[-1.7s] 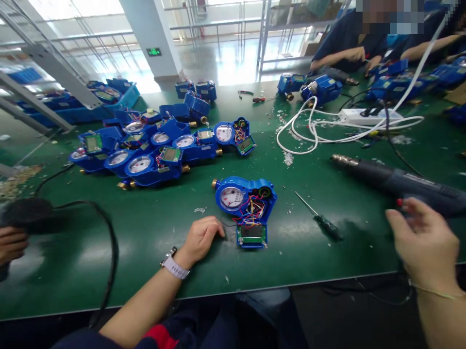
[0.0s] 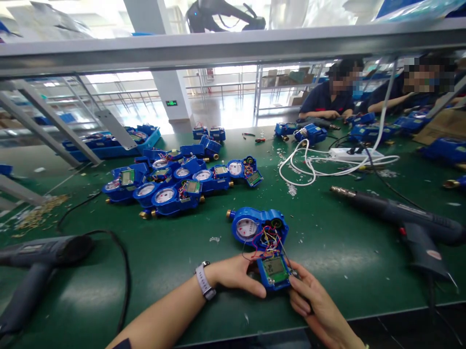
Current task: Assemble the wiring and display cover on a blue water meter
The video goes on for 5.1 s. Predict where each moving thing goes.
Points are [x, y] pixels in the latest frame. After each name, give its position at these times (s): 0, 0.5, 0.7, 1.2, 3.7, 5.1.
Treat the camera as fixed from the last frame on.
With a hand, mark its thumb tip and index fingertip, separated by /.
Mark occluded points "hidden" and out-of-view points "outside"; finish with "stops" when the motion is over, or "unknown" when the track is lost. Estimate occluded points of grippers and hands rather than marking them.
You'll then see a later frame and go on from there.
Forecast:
green-handled screwdriver: [292, 271] [296, 297] [304, 301] [309, 344] hidden outside
blue water meter: [258, 229] [251, 239] [252, 239] [252, 238] [254, 242] [254, 242]
wired LCD display module in blue cover: [275, 270] [267, 295] [264, 291] [263, 291] [260, 299] [260, 299]
left hand: [269, 301]/[284, 267] [265, 341]/[286, 282] [266, 332]/[280, 275] [269, 333]/[276, 276] [264, 322]/[271, 284] [260, 328]/[267, 284]
right hand: [287, 275]/[280, 264] [284, 293]/[276, 282] [302, 302]/[293, 288] outside/[294, 329] unknown

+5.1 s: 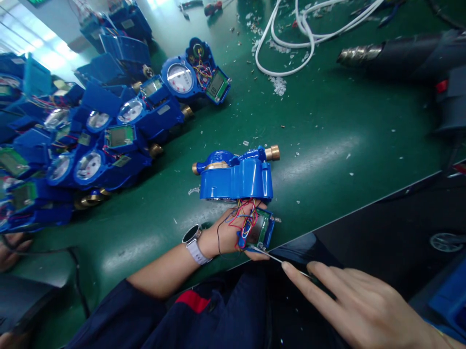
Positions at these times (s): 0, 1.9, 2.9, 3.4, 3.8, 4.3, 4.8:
green-handled screwdriver: [307, 275] [286, 261] [273, 267] [282, 262] [283, 260] [284, 256] [282, 253]
left hand: [263, 254]/[264, 213] [261, 268]/[267, 220] [261, 260]/[267, 218] [259, 271]/[268, 215] [257, 263]/[268, 219] [260, 259]/[269, 218] [258, 259]/[267, 219]
right hand: [334, 288]/[286, 267] [329, 280]/[268, 255] [277, 269]/[252, 245] [302, 273]/[262, 258] unknown

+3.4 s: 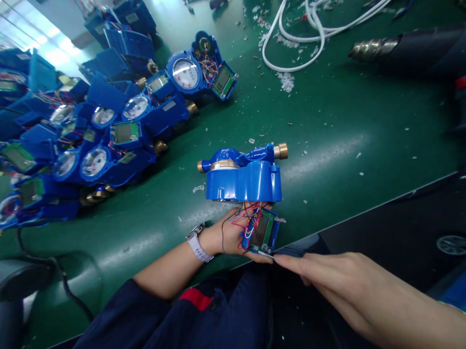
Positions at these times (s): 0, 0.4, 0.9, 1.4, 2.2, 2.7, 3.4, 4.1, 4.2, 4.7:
green-handled screwdriver: [291, 264] [292, 261] [294, 258] [291, 254] [290, 257] [288, 251] [285, 265] [287, 258] [287, 261] [292, 266]
left hand: [266, 271]/[275, 215] [264, 263]/[275, 219] [267, 259]/[277, 218] [265, 259]/[275, 219] [265, 253]/[274, 216] [268, 265]/[277, 218] [269, 259]/[277, 221] [268, 252]/[278, 216] [268, 253]/[278, 215] [268, 257]/[279, 219]

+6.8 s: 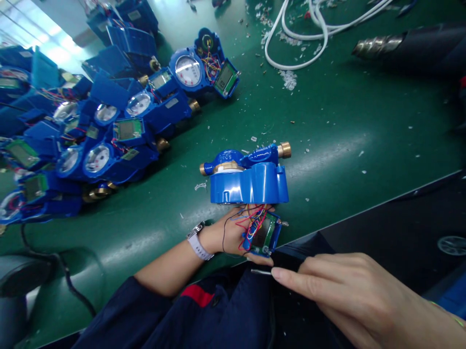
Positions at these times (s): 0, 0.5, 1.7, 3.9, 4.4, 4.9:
green-handled screwdriver: [291, 277] hidden [322, 285] hidden hidden [305, 289]
left hand: [264, 268]/[278, 218] [266, 271]/[279, 221] [268, 277]/[277, 217] [269, 272]/[278, 216] [270, 262]/[278, 218] unknown

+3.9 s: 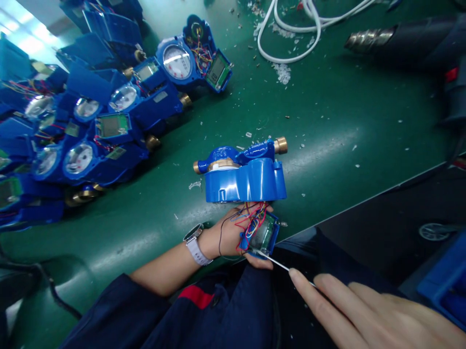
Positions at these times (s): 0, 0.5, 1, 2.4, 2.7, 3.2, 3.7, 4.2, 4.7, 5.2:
green-handled screwdriver: hidden hidden [306, 285] [301, 272] [302, 270] [307, 274] [302, 274] [292, 271] [289, 271] [294, 266]
left hand: [268, 270]/[275, 212] [268, 259]/[275, 215] unknown

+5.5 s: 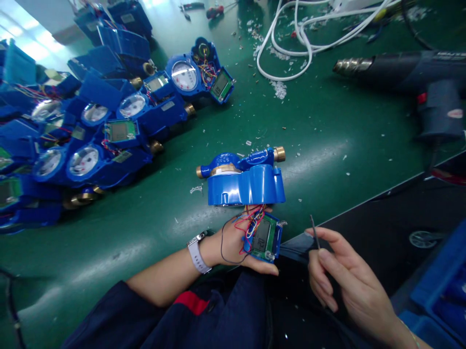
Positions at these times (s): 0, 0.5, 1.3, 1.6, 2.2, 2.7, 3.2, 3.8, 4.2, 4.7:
green-handled screwdriver: [320, 257] [321, 259] [325, 229] [289, 127] stops
blue water meter: [245, 182] [245, 182] [245, 182] [245, 182] [243, 180] [248, 184] [272, 189] [273, 188] stops
wired LCD display module in blue cover: [264, 238] [265, 240] [264, 242] [265, 246] [244, 244] [212, 230] [231, 216] [227, 220] stops
left hand: [271, 279]/[274, 221] [273, 290]/[279, 211] [269, 302]/[281, 207] [257, 304]/[279, 206] [235, 298]/[265, 208] [190, 229]/[212, 205] [202, 175]/[224, 172] [193, 173]/[218, 172] [188, 174]/[220, 169] [187, 173]/[220, 169]
right hand: [318, 247]/[304, 232] [311, 256]/[310, 267] [335, 210]/[321, 201] [354, 144]/[335, 142] [266, 193]/[260, 150] [271, 184]/[275, 164] [303, 186]/[298, 206] [312, 204]/[306, 175] [307, 204]/[303, 188] [307, 204]/[303, 190]

